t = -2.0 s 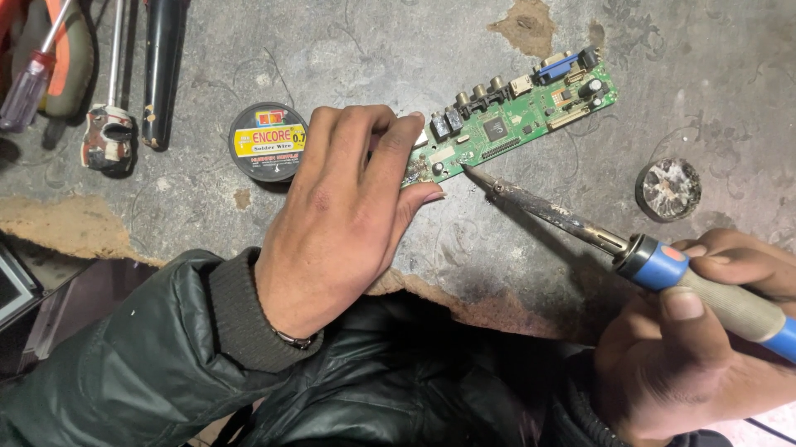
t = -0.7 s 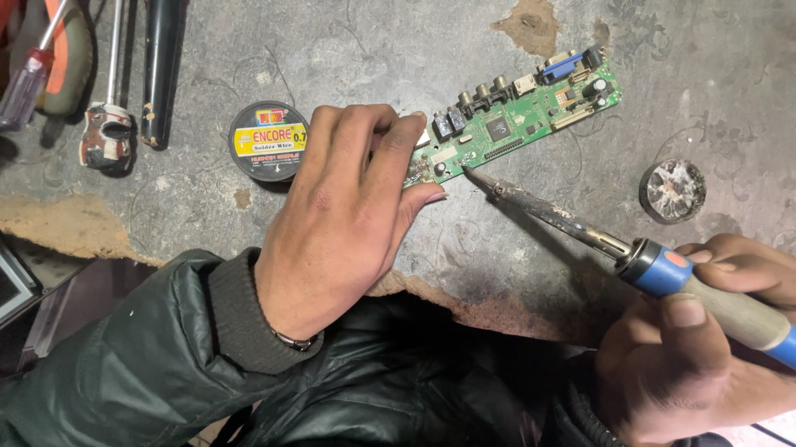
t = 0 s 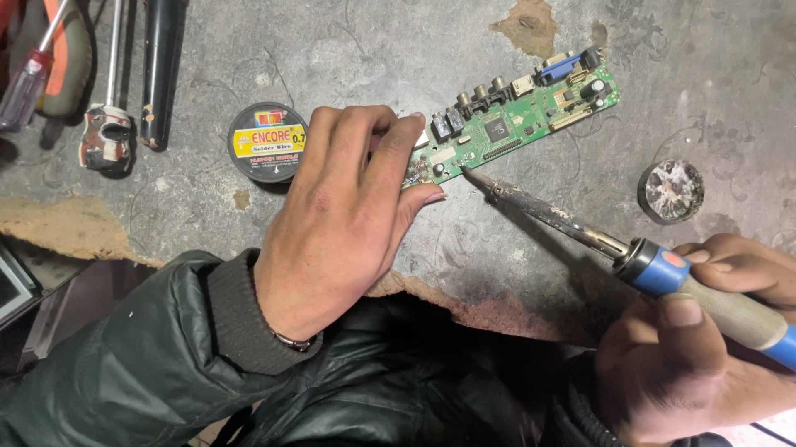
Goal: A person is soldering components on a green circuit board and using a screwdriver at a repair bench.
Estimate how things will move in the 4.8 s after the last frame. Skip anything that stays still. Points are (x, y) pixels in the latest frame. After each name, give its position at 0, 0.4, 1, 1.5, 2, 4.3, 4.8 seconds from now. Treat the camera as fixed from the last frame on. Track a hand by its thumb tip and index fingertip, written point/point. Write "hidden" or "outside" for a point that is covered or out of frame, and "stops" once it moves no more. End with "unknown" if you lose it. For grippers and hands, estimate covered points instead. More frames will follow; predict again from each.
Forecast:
soldering iron with blue and grey handle: (654, 269) (660, 271) (665, 291) (656, 298) (687, 317) (699, 250) (694, 261)
small screwdriver with clear purple handle: (40, 58) (40, 58) (40, 58) (40, 58) (40, 58) (10, 15) outside
left hand: (444, 186)/(414, 124) (445, 186)/(413, 121) (443, 188)/(413, 124) (440, 188)/(411, 117) (435, 179)/(425, 111) outside outside
right hand: (689, 303)/(709, 291) (695, 302)/(714, 297) (698, 322)/(683, 344) (695, 334)/(686, 347) (700, 352)/(744, 335) (724, 249)/(760, 233) unknown

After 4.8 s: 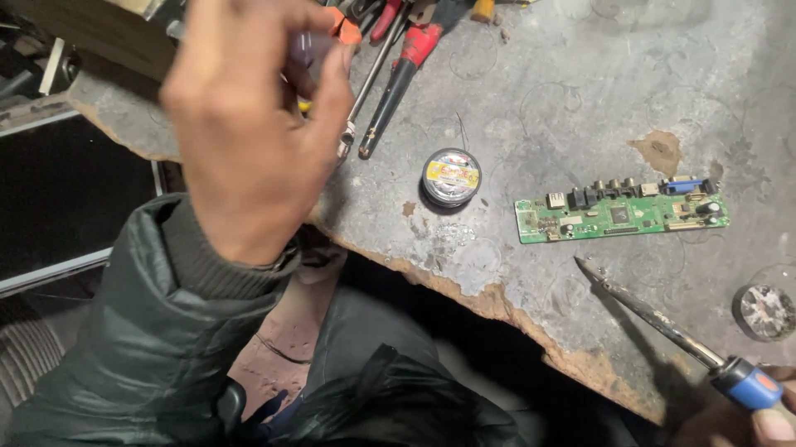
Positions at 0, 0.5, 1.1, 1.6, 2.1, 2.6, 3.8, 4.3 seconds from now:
soldering iron with blue and grey handle: (745, 382) (737, 385) (717, 385) (720, 397) (724, 406) (719, 402) (718, 410) (716, 409)
small screwdriver with clear purple handle: (330, 47) (336, 61) (411, 214) (412, 221) (398, 215) (398, 206) (412, 208) (407, 201)
left hand: (333, 44)/(321, 38) (364, 74)/(391, 57) (457, 217)/(440, 203) (451, 226)/(434, 218) (437, 221)/(426, 209) (438, 210)/(424, 205) (450, 215)/(437, 210) (445, 208)/(432, 205)

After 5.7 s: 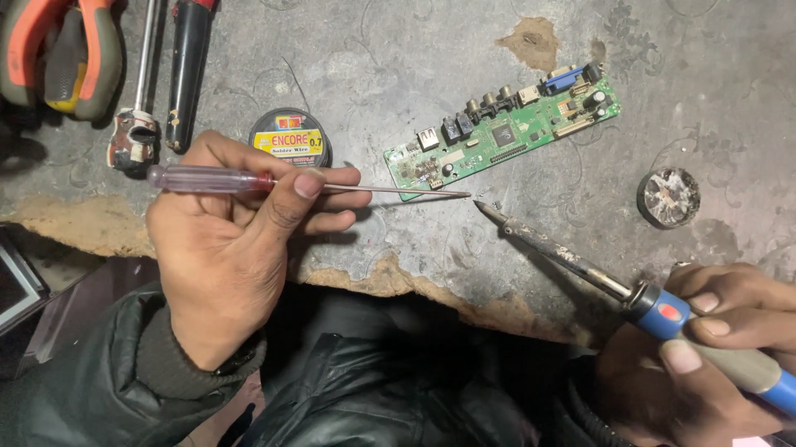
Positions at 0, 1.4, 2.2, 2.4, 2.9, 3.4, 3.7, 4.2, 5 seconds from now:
soldering iron with blue and grey handle: (658, 312) (655, 315) (660, 318) (660, 319) (668, 323) (664, 323) (690, 331) (708, 331) (723, 314)
small screwdriver with clear purple handle: (264, 183) (269, 181) (275, 181) (268, 179) (268, 179) (266, 182) (262, 187) (259, 187) (294, 68)
left hand: (314, 174)/(292, 176) (316, 176)/(295, 178) (320, 177)/(298, 178) (315, 174)/(291, 174) (314, 175)/(284, 173) (320, 175)/(277, 185) (314, 181)/(280, 179) (312, 178)/(271, 180) (213, 49)/(302, 38)
right hand: (674, 332)/(692, 346) (664, 329)/(688, 360) (682, 355)/(708, 354) (680, 360)/(715, 356) (698, 368)/(721, 351) (693, 363)/(724, 348) (708, 376)/(744, 358) (729, 341)/(736, 342) (754, 356)/(764, 367)

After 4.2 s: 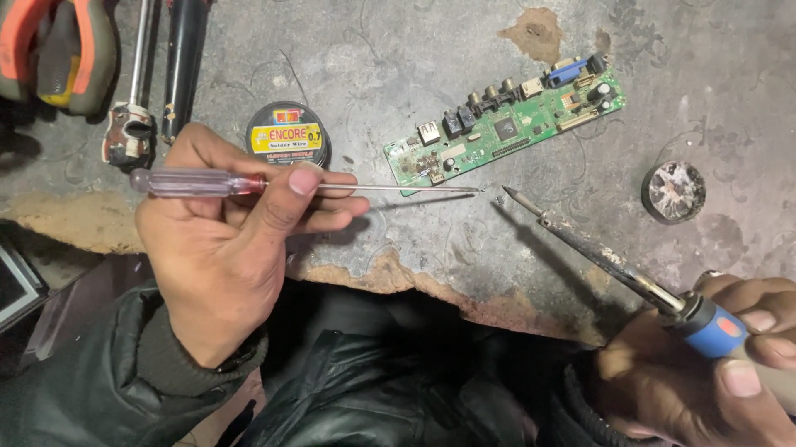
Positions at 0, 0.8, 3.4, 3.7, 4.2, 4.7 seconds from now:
soldering iron with blue and grey handle: (710, 329) (726, 312) (653, 296) (644, 303) stops
small screwdriver with clear purple handle: (255, 185) (290, 66) (329, 53) stops
left hand: (309, 175)/(268, 177) (207, 44)/(298, 33) (352, 163)/(333, 119) (429, 210)/(408, 154) (422, 204)/(405, 163) (420, 201)/(406, 165)
right hand: (731, 338)/(738, 340) (757, 354)/(767, 365) (695, 323)/(716, 320) (692, 327)/(707, 334) (686, 335)/(694, 332) (688, 306)/(677, 335)

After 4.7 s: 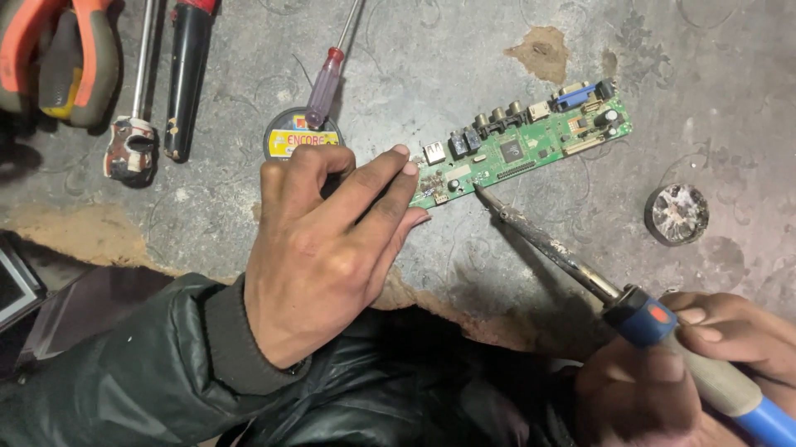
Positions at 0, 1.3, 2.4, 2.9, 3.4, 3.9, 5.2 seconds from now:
right hand: (689, 319)/(678, 348) (683, 323)/(695, 325) (687, 336)/(709, 336) (683, 339)/(711, 342) (682, 342)/(699, 343) (678, 342)/(697, 339) (678, 342)/(683, 337)

